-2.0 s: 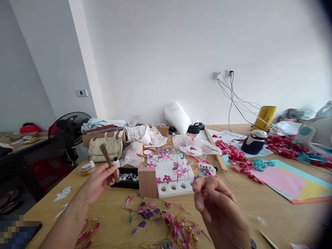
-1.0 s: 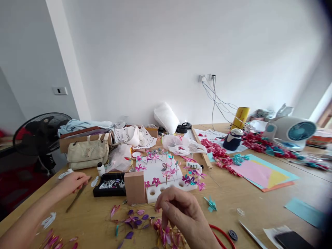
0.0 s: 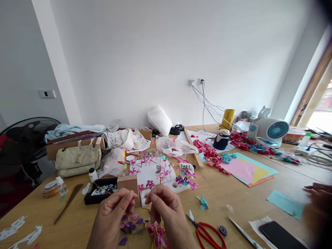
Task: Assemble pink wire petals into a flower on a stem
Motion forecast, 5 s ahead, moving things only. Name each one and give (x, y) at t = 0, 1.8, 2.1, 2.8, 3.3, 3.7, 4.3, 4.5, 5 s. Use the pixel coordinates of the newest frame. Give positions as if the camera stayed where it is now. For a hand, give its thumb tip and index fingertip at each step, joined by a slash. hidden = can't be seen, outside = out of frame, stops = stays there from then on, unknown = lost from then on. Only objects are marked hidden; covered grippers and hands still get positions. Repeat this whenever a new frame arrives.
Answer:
single thin wire: (141, 196) (147, 200) (147, 204) (147, 209) (147, 207) (148, 206) (146, 206) (146, 206) (148, 202)
right hand: (149, 193)/(149, 203) (157, 192)/(156, 194) (149, 202)/(150, 202) (147, 205)/(150, 200) (147, 207)/(148, 202) (149, 202)/(152, 199) (147, 206)/(149, 207) (150, 205)/(150, 207) (153, 191)/(155, 196)

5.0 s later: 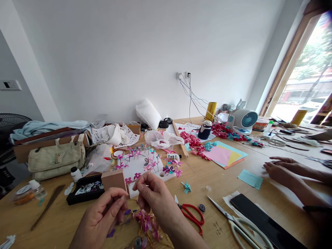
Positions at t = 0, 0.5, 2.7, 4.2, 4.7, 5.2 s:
single thin wire: (131, 194) (137, 181) (144, 180) (128, 182) (131, 179) (132, 178)
left hand: (124, 198)/(128, 200) (115, 196)/(119, 198) unknown
right hand: (136, 183)/(138, 187) (161, 166)/(164, 167) (155, 170)/(154, 174) (147, 172)/(147, 177) (152, 169)/(154, 174) (156, 167)/(156, 174)

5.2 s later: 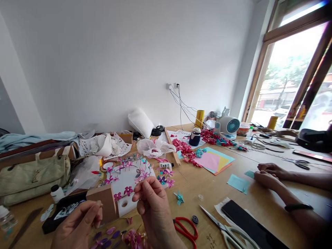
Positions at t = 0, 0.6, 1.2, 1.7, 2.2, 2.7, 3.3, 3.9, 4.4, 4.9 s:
single thin wire: (119, 194) (120, 214) (107, 235) (107, 236) (106, 236) (104, 238) (104, 232) (107, 229) (109, 226) (109, 226)
left hand: (99, 205)/(97, 208) (93, 215)/(97, 207) (104, 231)/(108, 234) (106, 228)/(105, 235) (104, 225)/(99, 241) (92, 213)/(105, 223) (100, 221)/(100, 238) (103, 220)/(104, 235) (101, 217)/(101, 231) (101, 217)/(99, 236)
right hand: (144, 181)/(144, 187) (122, 209)/(127, 215) (105, 238)/(110, 247) (105, 239)/(108, 245) (102, 240)/(107, 247) (98, 238)/(110, 243) (100, 236)/(109, 241) (114, 232)/(112, 241) (120, 226)/(118, 240) (120, 223)/(118, 237)

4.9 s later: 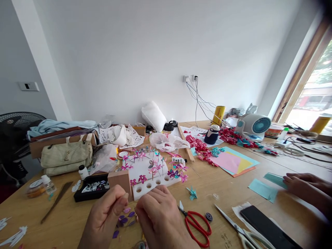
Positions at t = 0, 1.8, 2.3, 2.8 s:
right hand: (141, 205)/(140, 218) (170, 182)/(165, 178) (138, 205)/(137, 215) (140, 201)/(139, 212)

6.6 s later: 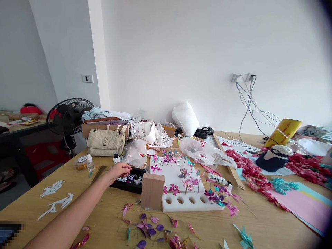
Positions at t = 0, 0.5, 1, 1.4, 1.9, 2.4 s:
single thin wire: hidden hidden outside (175, 215) (147, 229) (132, 242)
left hand: (132, 170)/(134, 167) (130, 167)/(132, 165) (128, 172)/(128, 171) (134, 195)/(132, 193) (141, 214)/(139, 211) (121, 178)/(121, 174)

